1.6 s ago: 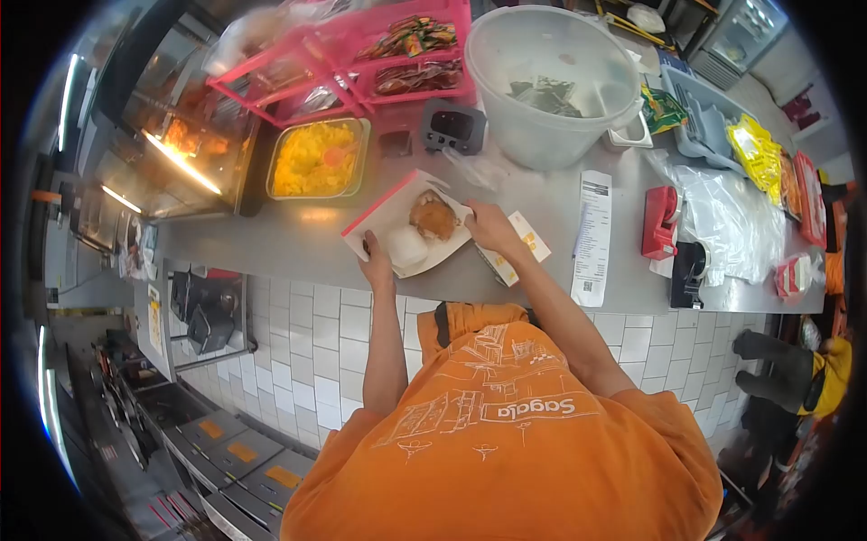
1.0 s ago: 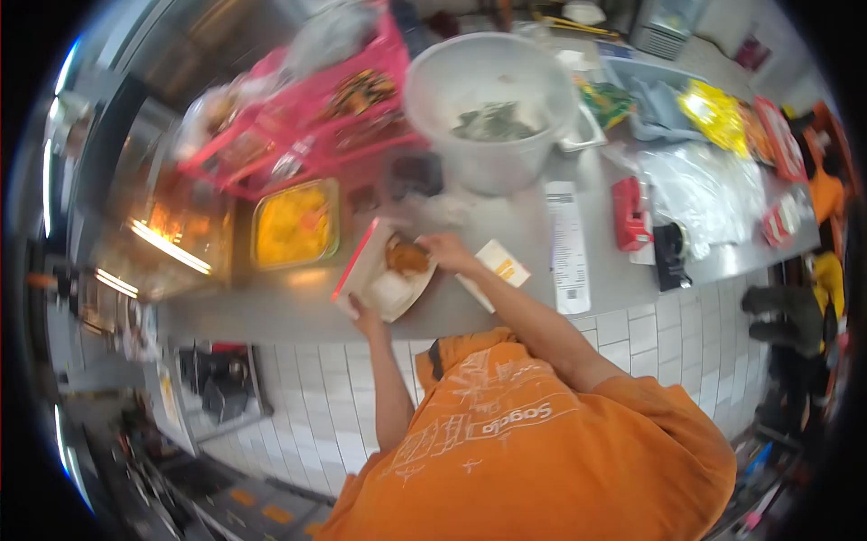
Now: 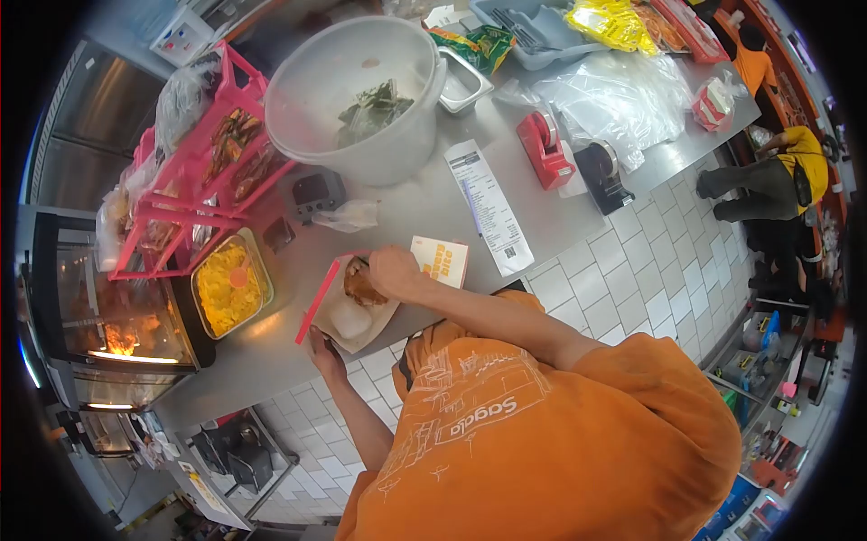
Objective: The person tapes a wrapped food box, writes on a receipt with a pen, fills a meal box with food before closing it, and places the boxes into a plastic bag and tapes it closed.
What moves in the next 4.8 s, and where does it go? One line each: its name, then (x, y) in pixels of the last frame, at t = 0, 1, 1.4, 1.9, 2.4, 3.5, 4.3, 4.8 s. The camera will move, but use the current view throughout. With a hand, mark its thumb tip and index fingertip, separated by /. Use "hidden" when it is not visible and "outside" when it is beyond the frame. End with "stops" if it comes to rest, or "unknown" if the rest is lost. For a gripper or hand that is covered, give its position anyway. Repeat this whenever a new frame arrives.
pink plastic serving spoon: (238, 277) (238, 277) (233, 277) (239, 280) (241, 304) (228, 278) (358, 290) (349, 289)
scoop of scrambled egg: hidden hidden hidden hidden hidden (216, 282) (333, 296) (316, 310)
left hand: (312, 327)/(310, 317) (319, 333)/(298, 303) (254, 327)/(264, 323) (247, 318)/(257, 319) (245, 317)/(256, 317) (256, 332)/(256, 329) (289, 298)/(301, 293) (290, 301)/(299, 289)
right hand: (366, 275)/(380, 271) (371, 202)/(362, 187) (234, 268)/(234, 262) (247, 287)/(251, 285) (249, 305)/(250, 305) (233, 278)/(236, 283) (358, 315)/(362, 309) (361, 313)/(358, 298)

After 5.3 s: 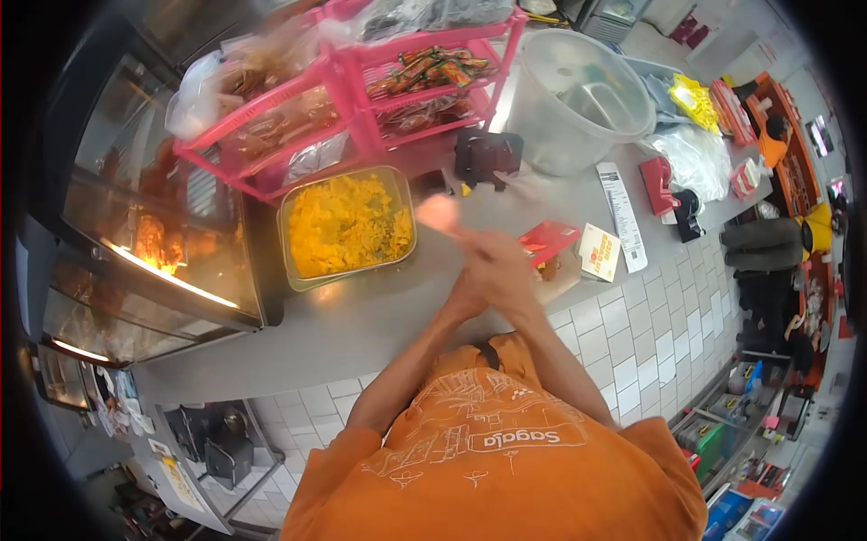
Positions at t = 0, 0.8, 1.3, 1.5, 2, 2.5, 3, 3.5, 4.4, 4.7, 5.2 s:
red cardboard meal box: (545, 254) (491, 265) (495, 271) (494, 272) (505, 278) stops
pink plastic serving spoon: (442, 216) (369, 216) stops
left hand: (504, 276)/(504, 253) (433, 237)/(448, 235) (436, 244)/(440, 238) (454, 261)/(457, 247) (548, 174)/(547, 154) (561, 129)/(550, 124) (562, 116)/(549, 109) (661, 96)/(638, 78) (653, 322)/(651, 316) (625, 329)/(612, 337) (730, 254)/(721, 256)
right hand: (468, 245)/(460, 232) (545, 285)/(543, 277) (542, 273)/(538, 271) (545, 273)/(551, 263) (690, 202)/(686, 192) (714, 189)/(710, 183) (719, 187)/(715, 182) (730, 240)/(724, 235) (751, 303)/(748, 297) (788, 336)/(785, 331) (817, 319)/(814, 316)

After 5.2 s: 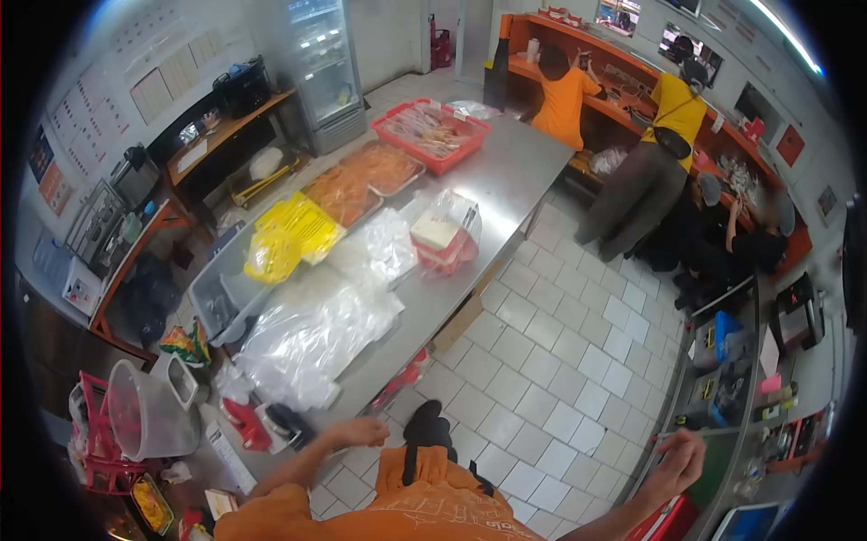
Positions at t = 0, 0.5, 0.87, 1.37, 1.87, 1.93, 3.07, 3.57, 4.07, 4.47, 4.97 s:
orange sauce packet: hidden hidden hidden (377, 162) (312, 167) (295, 182) outside outside stops
left hand: (389, 435)/(384, 439) (385, 171)/(382, 176) (381, 165)/(380, 170) (390, 154)/(386, 157) (336, 166)/(333, 168) (323, 185)/(320, 187) outside outside outside outside/(171, 524) outside/(167, 517)
right hand: (690, 445)/(679, 434) (603, 298)/(595, 304) (606, 294)/(600, 299) (604, 306)/(598, 310) (610, 347)/(605, 345) (624, 371)/(620, 367) unknown

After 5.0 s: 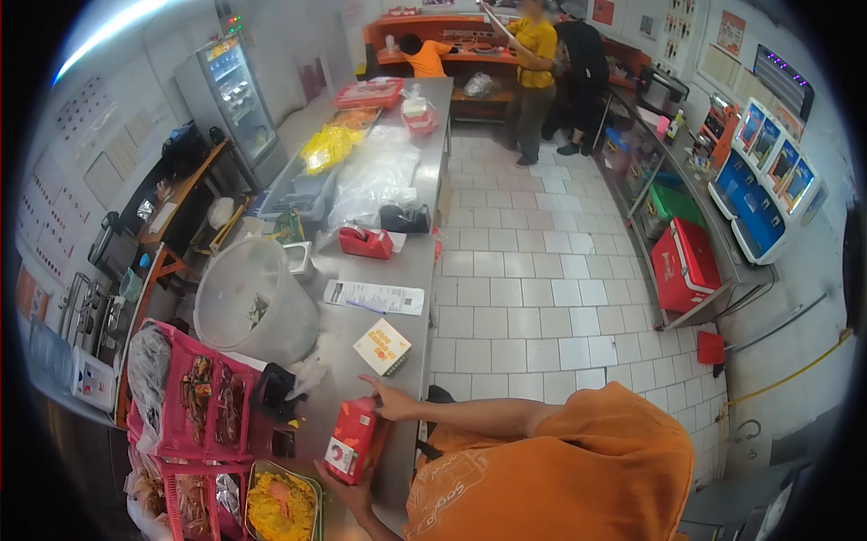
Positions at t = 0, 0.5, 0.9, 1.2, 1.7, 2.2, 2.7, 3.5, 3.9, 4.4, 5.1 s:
left hand: (372, 470)/(316, 461) (378, 470)/(341, 464) (389, 477)/(351, 468) (353, 476)/(349, 473) (349, 477)/(358, 467) (351, 481)/(361, 480) (361, 484)/(367, 481) (333, 485)/(351, 475) (338, 489)/(351, 480) (347, 489)/(350, 486) unknown
right hand: (370, 409)/(362, 382) (376, 415)/(357, 406) (366, 415)/(359, 405) (364, 420)/(365, 408) (357, 414)/(365, 410) (357, 412)/(366, 409) (354, 413)/(364, 410) (366, 410)/(353, 406) (371, 412)/(364, 404) (371, 417)/(366, 417) (357, 418)/(343, 409)

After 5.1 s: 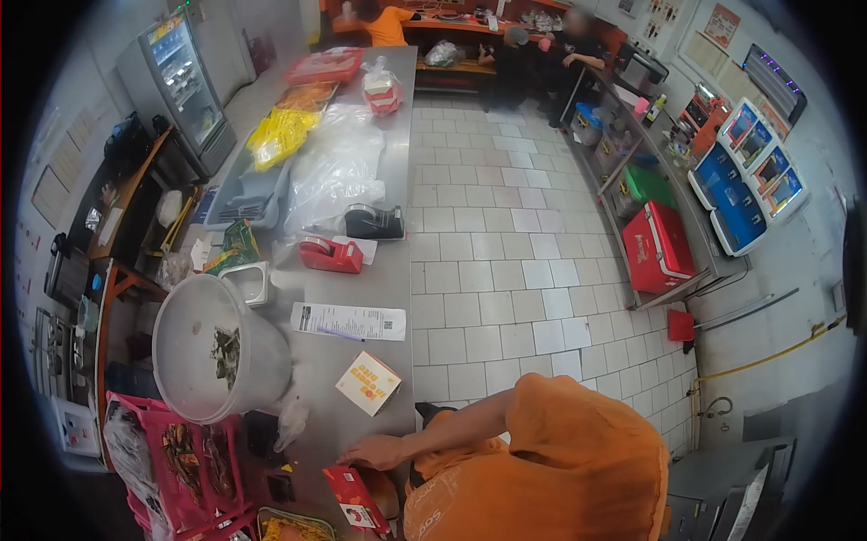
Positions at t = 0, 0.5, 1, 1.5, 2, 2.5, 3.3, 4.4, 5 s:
right hand: (357, 466)/(340, 458) (349, 468)/(335, 457) (355, 469)/(342, 468) (364, 472)/(342, 468) (355, 467)/(336, 461) (358, 470)/(341, 468) (357, 484)/(341, 474) (378, 476)/(356, 468) (372, 474)/(362, 466)

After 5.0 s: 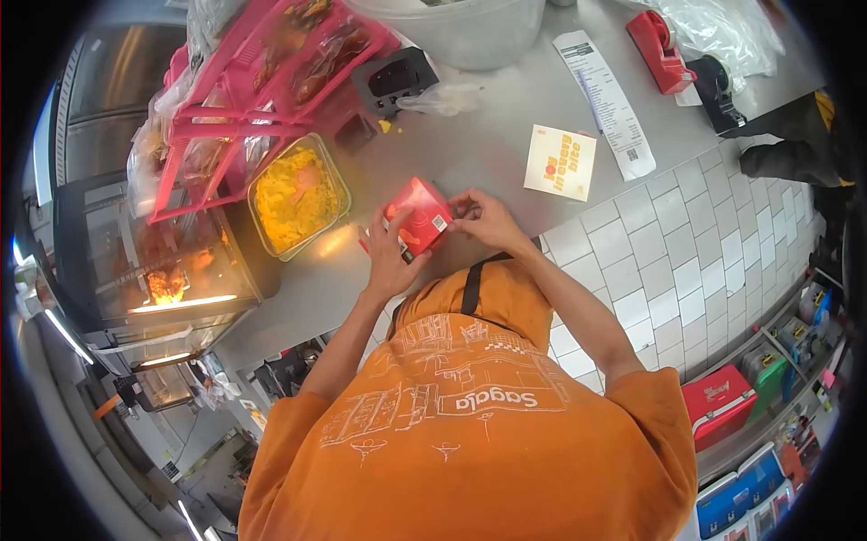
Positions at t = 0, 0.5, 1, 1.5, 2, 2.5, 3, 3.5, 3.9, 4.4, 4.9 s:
red cardboard meal box: (412, 220) (407, 225) (408, 222) (414, 226) (415, 232) (421, 228) (453, 238) (441, 232) (448, 219) (452, 212) (452, 213)
left hand: (431, 255)/(410, 211) (435, 251)/(431, 216) (431, 254)/(435, 222) (434, 259)/(435, 225) (435, 261)/(433, 227) (428, 263)/(413, 206) (448, 274)/(442, 216) (453, 268)/(422, 211) (449, 268)/(421, 201) (454, 265)/(419, 190) (461, 260)/(427, 191)
right hand: (450, 225)/(451, 206) (456, 231)/(441, 215) (456, 230)/(435, 218) (463, 232)/(437, 224) (460, 241)/(444, 235) (454, 241)/(443, 228) (467, 221)/(473, 213) (543, 264)/(540, 260) (673, 246)/(668, 237) (739, 103)/(732, 115) (752, 135)/(744, 140)

